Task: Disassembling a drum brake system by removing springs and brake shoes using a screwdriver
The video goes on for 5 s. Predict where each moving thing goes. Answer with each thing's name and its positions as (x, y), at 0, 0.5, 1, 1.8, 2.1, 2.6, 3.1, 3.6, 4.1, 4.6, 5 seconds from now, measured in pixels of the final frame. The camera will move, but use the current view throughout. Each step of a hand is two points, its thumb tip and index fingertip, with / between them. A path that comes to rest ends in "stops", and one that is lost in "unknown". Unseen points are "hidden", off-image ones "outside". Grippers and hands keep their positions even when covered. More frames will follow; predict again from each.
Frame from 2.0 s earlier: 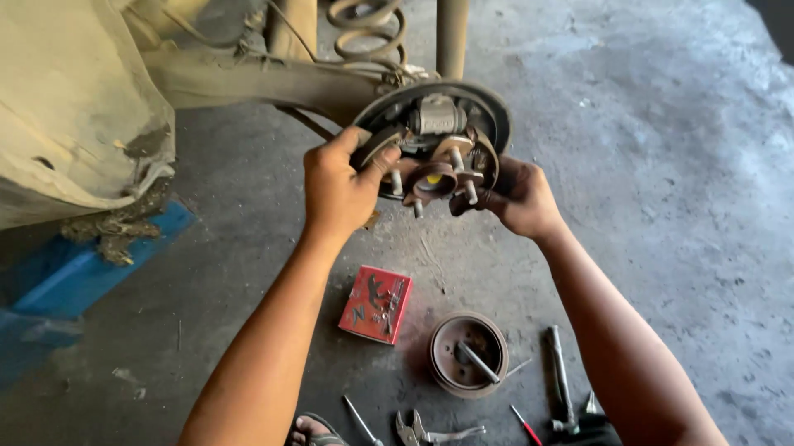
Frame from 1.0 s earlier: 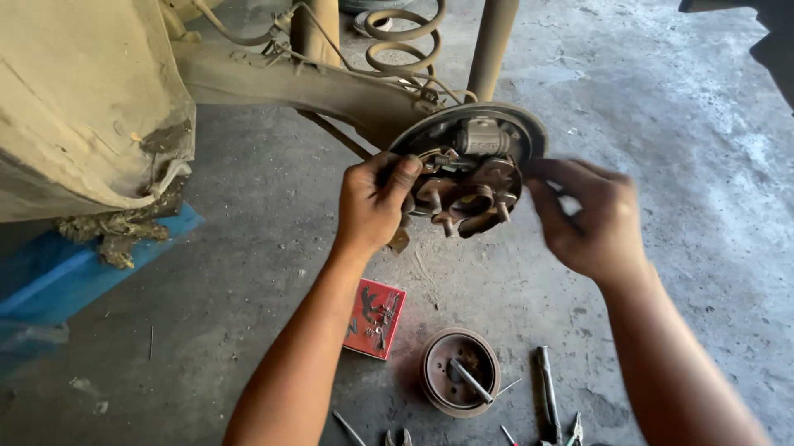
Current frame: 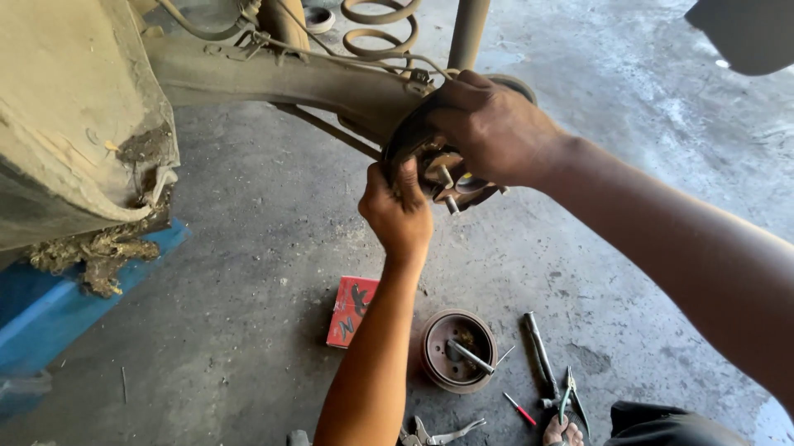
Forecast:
curved brake shoe: (407, 149) (404, 144) (408, 154) (439, 134) (464, 140) (523, 155) (512, 183) (511, 187) (523, 175) (501, 184) (501, 183)
curved brake shoe with parking brake lever: hidden hidden hidden hidden hidden hidden (518, 156) (528, 153) (522, 148) (535, 149) (535, 149)
left hand: (406, 162)/(399, 173) (399, 155)/(412, 170) (406, 169)/(409, 186) (465, 145)/(436, 119) (479, 143)/(449, 122) (524, 157)/(517, 134) (523, 176)/(507, 162) (526, 180)/(504, 172) (541, 167)/(509, 166) (522, 180)/(496, 175) (480, 177)/(476, 154)
right hand: (441, 126)/(434, 126) (446, 121)/(426, 125) (476, 117)/(464, 110) (511, 146)/(503, 131) (505, 148)/(500, 133) (514, 159)/(521, 142) (509, 157)/(519, 136) (537, 169)/(549, 147) (512, 154)/(519, 125) (541, 179)/(542, 157) (500, 177)/(512, 139)

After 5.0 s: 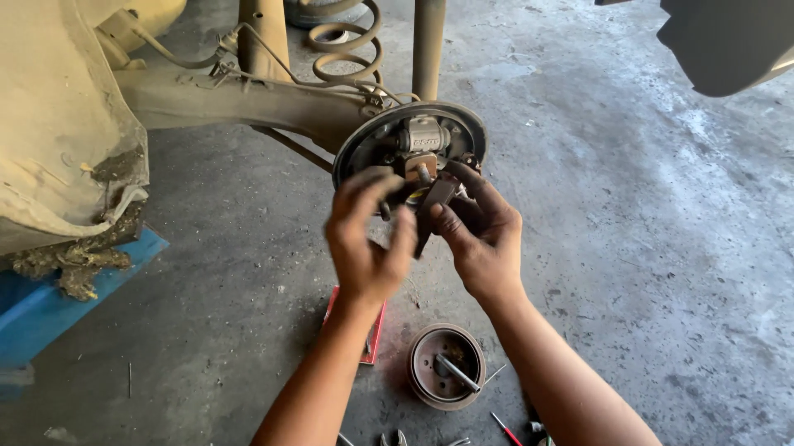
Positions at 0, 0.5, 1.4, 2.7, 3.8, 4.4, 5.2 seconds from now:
curved brake shoe: (433, 207) (422, 217) (445, 211) hidden (472, 132) (460, 155) (430, 200)
left hand: (401, 203)/(398, 181) (387, 153)/(389, 166) (387, 152)/(388, 160) (467, 123)/(469, 142) (487, 159)/(473, 126) (479, 157)/(463, 141) (444, 207)/(416, 194)
right hand: (429, 202)/(446, 164) (425, 204)/(444, 170) (441, 197)/(450, 184) (480, 182)/(474, 181) (477, 159)/(477, 166) (470, 165)/(473, 166) (454, 185)/(451, 182)

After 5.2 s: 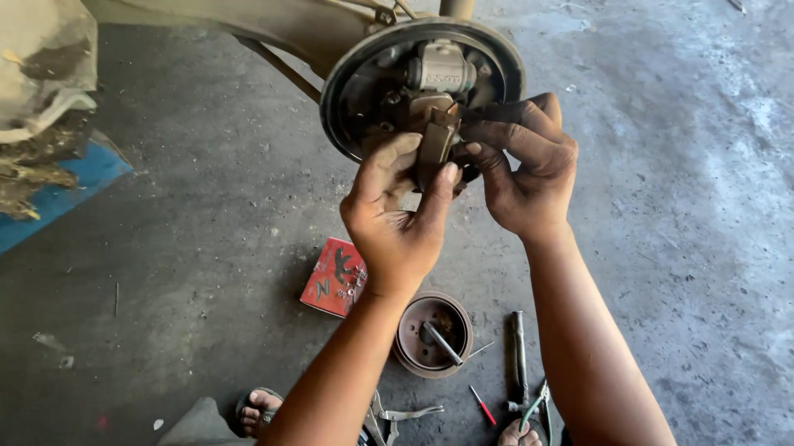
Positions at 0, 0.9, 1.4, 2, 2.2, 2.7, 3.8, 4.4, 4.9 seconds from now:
curved brake shoe: (433, 155) (418, 248) (420, 260) (421, 224) (421, 211) (422, 178) (424, 159) hidden hidden
left hand: (449, 167)/(416, 145) (434, 165)/(416, 156) (442, 185)/(427, 182) (520, 93)/(511, 78) (534, 59)/(526, 29) (506, 85)/(503, 87) (518, 88)/(516, 72) (541, 135)/(541, 130) (541, 203)/(547, 183)
right hand: (467, 139)/(464, 136) (467, 153)/(466, 157) (463, 162)/(467, 177) (507, 158)/(506, 135) (494, 143)/(497, 136) (499, 160)/(503, 111) (500, 140)/(501, 138) (502, 161)/(507, 171) (512, 179)/(514, 179)

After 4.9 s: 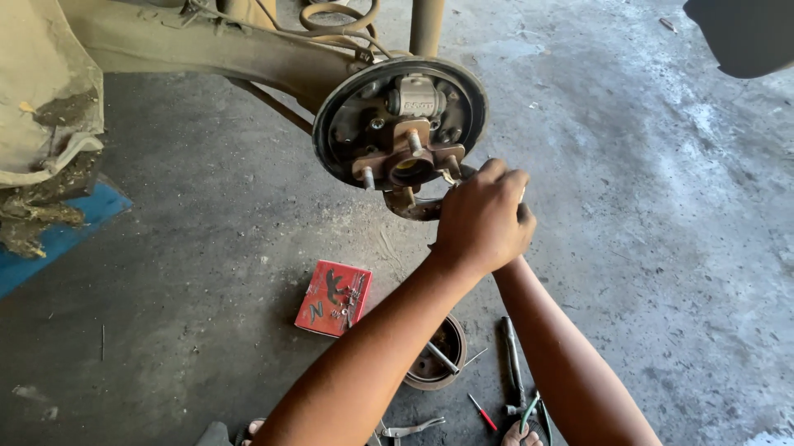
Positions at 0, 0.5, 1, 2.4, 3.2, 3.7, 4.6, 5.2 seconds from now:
curved brake shoe: hidden (501, 215) (479, 232) (387, 256) (367, 275) (380, 294) (346, 311) (376, 254)
curved brake shoe with parking brake lever: (419, 208) (412, 215) (410, 220) (419, 250) (401, 249) (401, 246) (397, 244) (404, 249)
flat metal brake adjuster strut: (449, 177) (446, 183) (448, 193) (436, 220) (434, 219) (430, 219) stops
left hand: (517, 209)/(520, 192) (505, 221)/(508, 196) (484, 243)/(494, 219) (403, 266)/(414, 246) (375, 266)/(375, 247) (376, 249)/(373, 238) (379, 264)/(381, 262) (383, 258)/(379, 238)
right hand: (490, 191)/(492, 191) (483, 205)/(480, 199) (460, 199)/(451, 188) (438, 230)/(433, 227) (438, 239)/(450, 229) (413, 261)/(416, 257) (418, 264)/(421, 266) (415, 259)/(419, 264)

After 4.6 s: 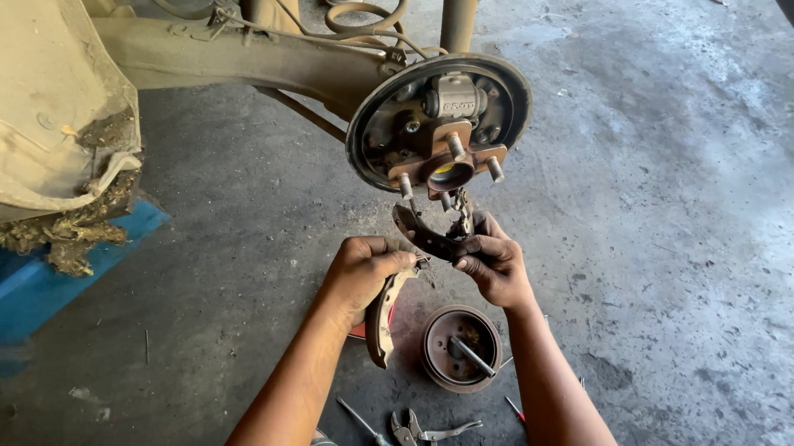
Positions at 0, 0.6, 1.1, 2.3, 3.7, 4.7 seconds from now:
curved brake shoe: (383, 310) (413, 251) (421, 315) (382, 283) hidden (391, 303)
curved brake shoe with parking brake lever: (432, 240) (439, 244) (424, 254) (394, 268) (381, 272) (388, 277)
flat metal brake adjuster strut: (463, 212) (463, 214) (463, 229) (434, 254) (391, 269) (431, 257)
left hand: (415, 261)/(416, 258) (420, 255)/(415, 235) (412, 256)/(400, 255) (377, 231)/(375, 223) (375, 227)/(375, 226) (369, 240)/(362, 233)
right hand: (454, 260)/(457, 261) (452, 255)/(455, 260) (463, 248)/(459, 219) (428, 254)/(418, 258) (394, 269)/(401, 268) (431, 258)/(430, 254)

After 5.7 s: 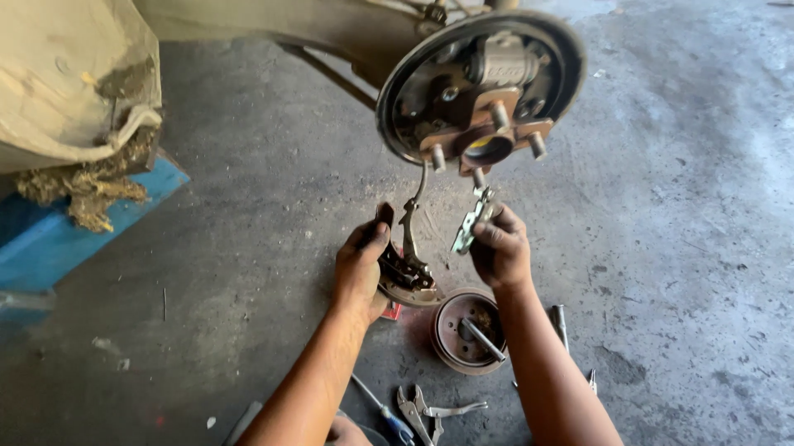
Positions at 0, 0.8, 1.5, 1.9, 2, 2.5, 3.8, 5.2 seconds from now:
curved brake shoe: (403, 292) (401, 287) (432, 287) (456, 281) (487, 274) (523, 237) (492, 263) (498, 264)
curved brake shoe with parking brake lever: (399, 266) (402, 260) (422, 259) (459, 261) (471, 259) (476, 267) (454, 276) (464, 291)
flat metal brake adjuster strut: (473, 222) (410, 258) (367, 283) (367, 283) (367, 283) hidden hidden hidden
left hand: (389, 225)/(389, 222) (395, 220)/(396, 218) (394, 231)/(393, 226) (442, 252)/(436, 258) (428, 255)/(429, 266) (426, 217)/(432, 223) (409, 216)/(416, 219) (422, 235)/(432, 227)
right hand: (471, 227)/(479, 226) (397, 227)/(397, 224) (529, 270)/(480, 234) (473, 251)/(478, 247) (482, 241)/(485, 242) (478, 237)/(491, 242) (453, 266)/(458, 266) (470, 263)/(479, 257)

